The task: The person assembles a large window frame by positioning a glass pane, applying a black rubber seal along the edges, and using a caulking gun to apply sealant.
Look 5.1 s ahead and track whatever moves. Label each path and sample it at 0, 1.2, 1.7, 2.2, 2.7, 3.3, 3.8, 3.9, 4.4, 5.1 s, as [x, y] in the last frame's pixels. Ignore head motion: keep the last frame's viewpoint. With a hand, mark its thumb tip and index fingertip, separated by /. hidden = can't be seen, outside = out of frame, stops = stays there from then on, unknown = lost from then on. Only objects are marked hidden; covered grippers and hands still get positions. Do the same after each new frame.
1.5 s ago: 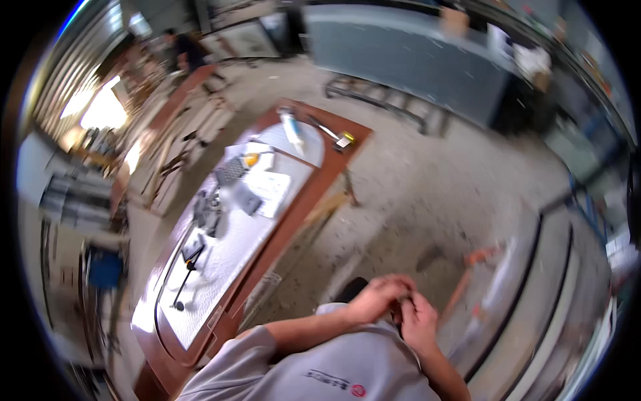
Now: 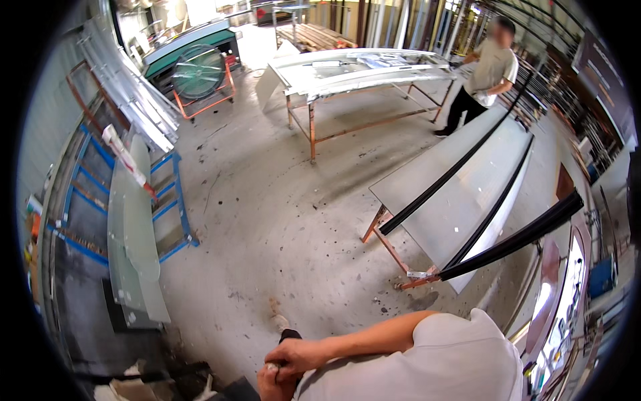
metal caulking gun with red trigger and sealant cartridge: hidden [336, 48] [336, 75] [343, 50] [320, 45] [273, 119] [392, 332] [428, 360] [559, 346] [561, 288]
small crumpled white tissue wad: [273, 368] hidden hidden hidden hidden [223, 223] [283, 360] [321, 392] [455, 382] [520, 356]
left hand: [283, 367]/[287, 362] [327, 89]/[327, 91] [325, 86]/[325, 82] [335, 62]/[336, 57] [319, 82]/[330, 78] [268, 184]/[270, 191] [333, 333]/[334, 349] [361, 357]/[364, 371] [497, 361]/[493, 366] [522, 314]/[521, 306]
right hand: [282, 375]/[274, 366] [354, 125]/[356, 123] [348, 119]/[350, 124] [327, 135]/[331, 137] [266, 163]/[272, 164] [181, 236]/[233, 243] [262, 384]/[307, 387] outside outside [518, 357]/[521, 350]

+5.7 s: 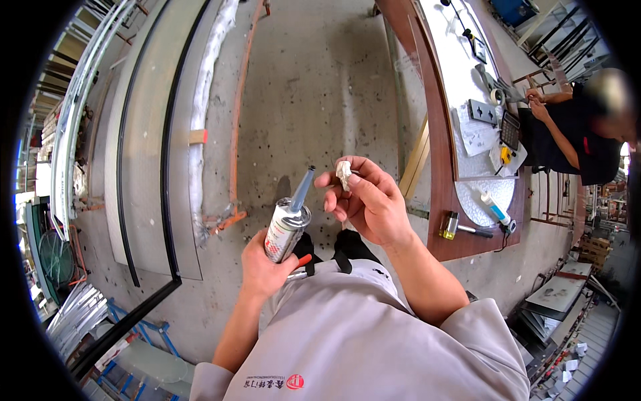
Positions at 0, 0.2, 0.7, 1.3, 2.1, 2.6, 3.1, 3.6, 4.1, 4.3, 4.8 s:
metal caulking gun with red trigger and sealant cartridge: [282, 239] [279, 232] [273, 226] [282, 228] [285, 220] [298, 211] [306, 204] [299, 211] [304, 232] [307, 231] [335, 218]
small crumpled white tissue wad: [344, 173] [328, 159] [326, 151] [339, 172] [369, 187] [427, 185] [423, 175] [418, 193] [422, 240] [425, 248] [492, 192]
left hand: [289, 255]/[280, 237] [288, 251]/[274, 234] [290, 247]/[267, 225] [291, 252]/[282, 231] [294, 241]/[285, 218] [306, 238]/[304, 211] [312, 217]/[304, 198] [310, 224]/[299, 208] [306, 253]/[304, 230] [313, 263]/[308, 229] [334, 242]/[331, 231]
right hand: [354, 173]/[339, 164] [345, 159]/[326, 151] [355, 167]/[329, 140] [356, 207]/[333, 165] [364, 203]/[362, 190] [420, 194]/[422, 184] [419, 178]/[418, 175] [416, 198]/[414, 194] [423, 242]/[413, 246] [427, 252]/[417, 258] [502, 196]/[485, 188]

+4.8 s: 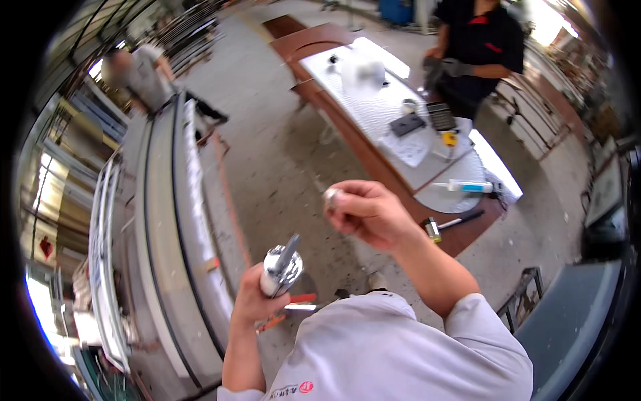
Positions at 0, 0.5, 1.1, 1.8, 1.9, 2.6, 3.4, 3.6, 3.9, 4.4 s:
metal caulking gun with red trigger and sealant cartridge: [277, 279] [268, 277] [276, 276] [243, 297] [241, 299] [232, 277] [268, 235] [273, 234] [260, 179] [286, 168]
small crumpled white tissue wad: [330, 197] [279, 215] [323, 183] hidden hidden hidden hidden hidden hidden hidden
left hand: [287, 294]/[279, 287] [282, 295]/[276, 282] [285, 297]/[279, 284] [266, 311]/[253, 291] [264, 310]/[248, 290] [246, 280]/[228, 259] [242, 247]/[251, 223] [226, 233]/[246, 216] [218, 156]/[232, 153] [234, 157]/[248, 160]
right hand: [337, 193]/[328, 199] [290, 207]/[273, 214] [341, 170]/[326, 193] [354, 233]/[356, 244] [343, 228]/[346, 240] [324, 270]/[303, 261] [392, 295]/[318, 229] [376, 239]/[309, 195] [435, 119]/[373, 100] [368, 164]/[345, 150]

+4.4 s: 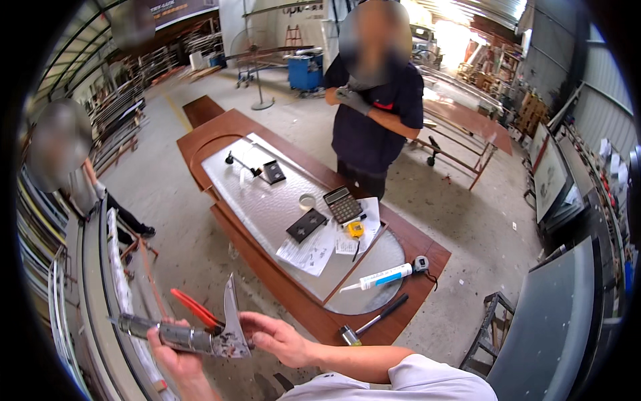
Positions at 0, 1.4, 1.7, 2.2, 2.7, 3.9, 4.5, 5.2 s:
metal caulking gun with red trigger and sealant cartridge: [190, 340] [109, 313] [101, 367] [110, 393] outside outside outside hidden
left hand: [152, 324]/[164, 324] [108, 327]/[118, 322] [102, 373]/[105, 368] outside outside outside outside unknown
right hand: [253, 338]/[237, 318] [111, 319]/[99, 304] [110, 338]/[93, 346] [95, 338]/[90, 360] [101, 383]/outside unknown

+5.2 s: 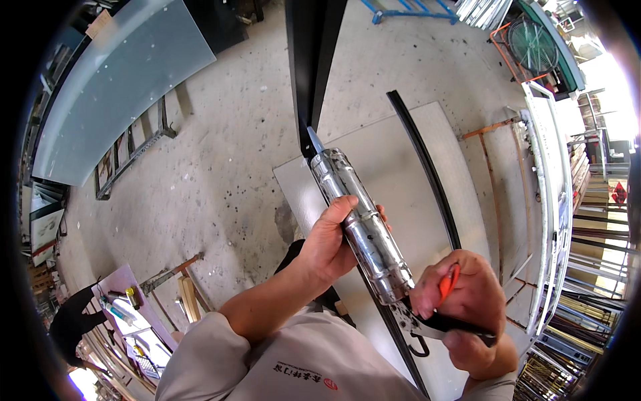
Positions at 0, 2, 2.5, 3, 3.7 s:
metal caulking gun with red trigger and sealant cartridge: [368, 236] hidden [553, 311] [455, 336] [364, 216]

